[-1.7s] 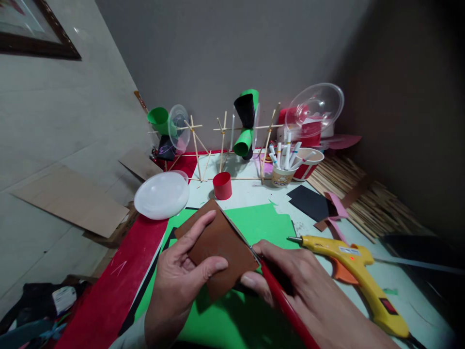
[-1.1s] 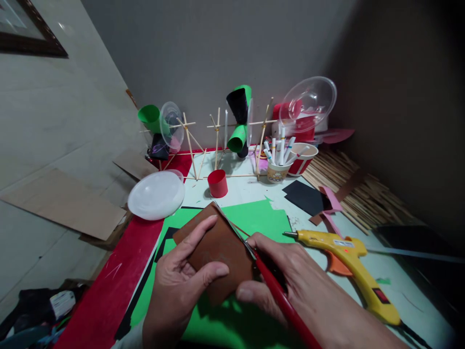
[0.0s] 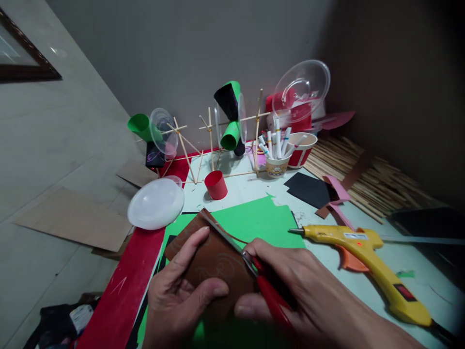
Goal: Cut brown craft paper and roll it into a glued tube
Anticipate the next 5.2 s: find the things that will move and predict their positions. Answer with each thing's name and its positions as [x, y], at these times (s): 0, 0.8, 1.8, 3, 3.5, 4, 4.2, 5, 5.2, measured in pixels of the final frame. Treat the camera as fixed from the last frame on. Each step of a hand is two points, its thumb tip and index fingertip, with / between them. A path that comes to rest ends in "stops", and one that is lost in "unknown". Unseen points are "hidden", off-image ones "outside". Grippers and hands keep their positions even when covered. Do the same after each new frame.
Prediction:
folded brown craft paper: [212, 264] [216, 260] [226, 267] [219, 289] [213, 265] [218, 263] [212, 294] [231, 277] [224, 283]
red-handled scissors: [263, 283] [269, 282] [272, 271] [278, 254] [278, 250] [290, 250] [288, 245] [280, 255] [274, 257]
left hand: [232, 273]/[206, 230] [235, 265]/[214, 222] [243, 278]/[227, 230] [217, 266]/[204, 223] [208, 249]/[197, 225] [229, 263]/[238, 264] [206, 275]/[219, 244] [203, 243]/[197, 212] [217, 249]/[213, 225]
right hand: [220, 299]/[252, 293] [232, 272]/[259, 292] [235, 257]/[265, 279] [237, 281]/[252, 236] [237, 254]/[254, 231] [242, 249]/[262, 227] [247, 239]/[266, 219] [240, 256]/[258, 225] [237, 264]/[253, 231]

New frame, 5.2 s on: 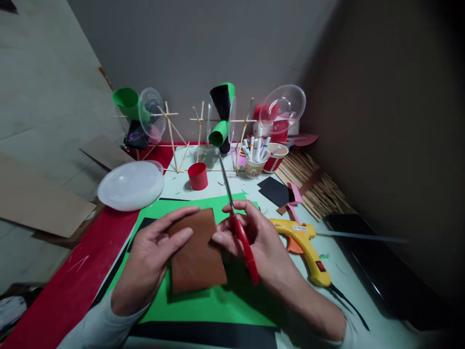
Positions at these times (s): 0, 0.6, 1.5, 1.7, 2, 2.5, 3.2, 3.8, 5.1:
folded brown craft paper: [196, 252] [164, 219] [184, 230] [184, 230] [185, 229] [185, 227] [189, 250] [177, 243] [201, 233]
red-handled scissors: [239, 230] [296, 337] [234, 210] [233, 210] [244, 217] stops
left hand: [194, 225]/[192, 207] [158, 203]/[159, 190] [179, 207]/[183, 206] [179, 207]/[183, 205] [180, 207]/[183, 206] [179, 204]/[183, 200] [178, 214]/[196, 208] [178, 213]/[186, 206] [199, 229]/[203, 224]
right hand: [210, 235]/[227, 214] outside/[281, 322] [242, 220]/[242, 218] [231, 225]/[225, 222] [215, 255]/[215, 254] unknown

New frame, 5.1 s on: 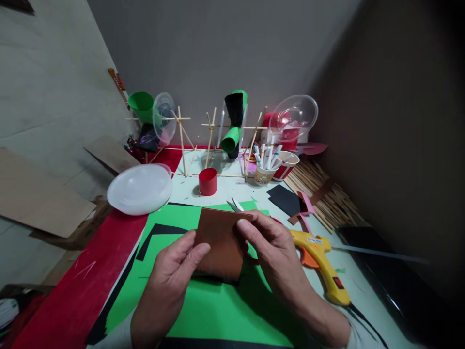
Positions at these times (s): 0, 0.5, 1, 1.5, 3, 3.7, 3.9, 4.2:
folded brown craft paper: [220, 244] [223, 242] [214, 255] [207, 246] [209, 285] [203, 263] [202, 254] [205, 229]
left hand: [219, 241]/[219, 233] [231, 254]/[227, 244] [216, 240]/[217, 232] [179, 252]/[205, 236] [215, 246]/[214, 259] [199, 235]/[189, 229] [197, 226]/[188, 215] [210, 231]/[209, 225]
right hand: [237, 220]/[236, 233] [242, 217]/[238, 230] [229, 230]/[225, 244] [244, 217]/[227, 226] [217, 249]/[236, 268] [221, 245]/[236, 263] [219, 241]/[233, 262] [224, 232]/[227, 252]

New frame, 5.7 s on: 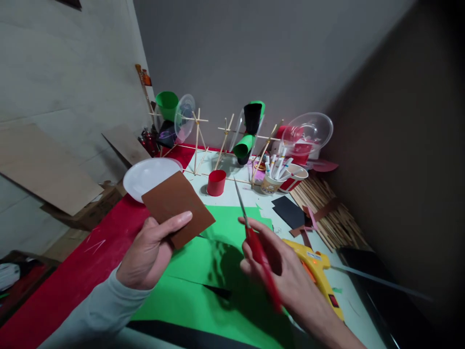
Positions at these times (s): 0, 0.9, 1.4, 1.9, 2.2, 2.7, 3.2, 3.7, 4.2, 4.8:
folded brown craft paper: [178, 207] [189, 215] [189, 215] [192, 217] [193, 218] [194, 219] [198, 223] [198, 225] [204, 230] [206, 236]
red-handled scissors: [256, 248] [245, 271] [245, 270] [245, 269] [246, 268] [246, 271] stops
left hand: [195, 209]/[188, 189] [204, 215]/[196, 195] [205, 214]/[199, 194] [206, 217]/[200, 197] [205, 218]/[199, 197] [207, 220]/[201, 198] [213, 224]/[204, 199] [215, 226]/[208, 203] [221, 231]/[217, 230] [224, 237]/[219, 215]
right hand: [241, 255]/[242, 225] [227, 283]/[227, 263] [232, 283]/[226, 267] [225, 270]/[225, 265] [230, 263]/[228, 268] [232, 264]/[231, 281] [228, 263]/[230, 273] [229, 262]/[232, 275] [225, 263]/[237, 280] [224, 258]/[238, 276]

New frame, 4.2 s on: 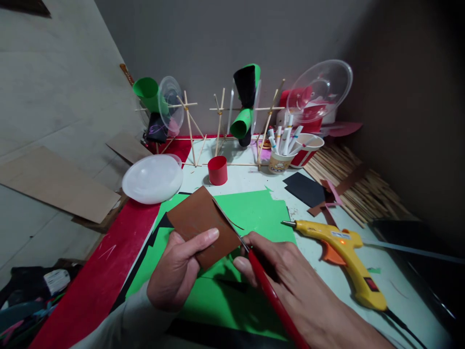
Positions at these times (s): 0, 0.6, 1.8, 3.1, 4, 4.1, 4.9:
folded brown craft paper: [203, 226] [208, 231] [214, 236] [217, 243] [221, 245] [223, 247] [173, 206]
red-handled scissors: [258, 269] [257, 267] [260, 267] [261, 263] [263, 265] [267, 266] [228, 265]
left hand: [222, 224]/[218, 224] [227, 230]/[221, 205] [233, 237]/[224, 252] [240, 249]/[243, 237] [238, 250]/[229, 243] [240, 251]/[231, 242] [188, 207]/[185, 190]
right hand: [233, 258]/[250, 274] [230, 253]/[250, 270] [235, 265]/[247, 272] [235, 263]/[246, 270] [242, 264]/[233, 265] [239, 258]/[238, 269] [233, 257]/[235, 255]

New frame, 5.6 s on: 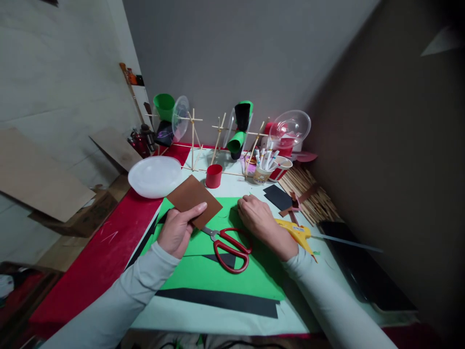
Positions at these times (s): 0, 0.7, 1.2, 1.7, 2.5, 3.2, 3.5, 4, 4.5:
folded brown craft paper: [194, 201] [191, 199] [208, 210] [203, 207] [232, 228] [209, 226] [207, 221] [205, 219] [208, 223]
red-handled scissors: [227, 246] [227, 246] [227, 246] [227, 246] [227, 246] [228, 246] [225, 245] [262, 230] [265, 235]
left hand: [210, 202]/[203, 193] [209, 201]/[201, 190] [224, 216]/[217, 211] [218, 209]/[209, 197] [219, 216]/[211, 208] [217, 209]/[217, 206] [211, 204]/[212, 200] [209, 202]/[210, 199] [212, 207]/[213, 206]

